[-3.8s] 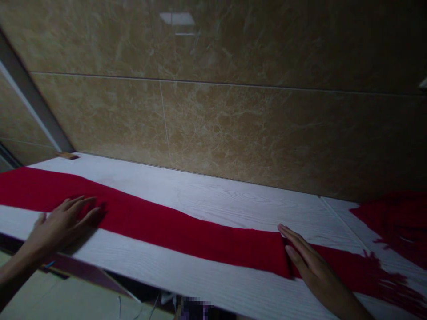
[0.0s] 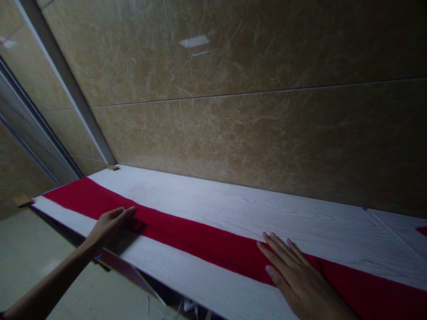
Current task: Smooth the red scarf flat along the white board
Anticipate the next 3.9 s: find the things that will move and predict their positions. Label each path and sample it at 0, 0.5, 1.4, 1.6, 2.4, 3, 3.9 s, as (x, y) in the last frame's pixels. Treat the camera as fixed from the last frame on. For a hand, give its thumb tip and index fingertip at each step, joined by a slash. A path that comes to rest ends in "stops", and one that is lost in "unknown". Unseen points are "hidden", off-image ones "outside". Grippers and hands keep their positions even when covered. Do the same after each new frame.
long red fringed scarf: (197, 239) (193, 239) (205, 245) (207, 245) (177, 236) (175, 235) (207, 239)
right hand: (267, 270)/(256, 246) (271, 277)/(259, 248) (228, 254)/(228, 230) (224, 262)/(225, 234) (332, 262)/(318, 237) (338, 272)/(321, 248) (360, 270)/(336, 243)

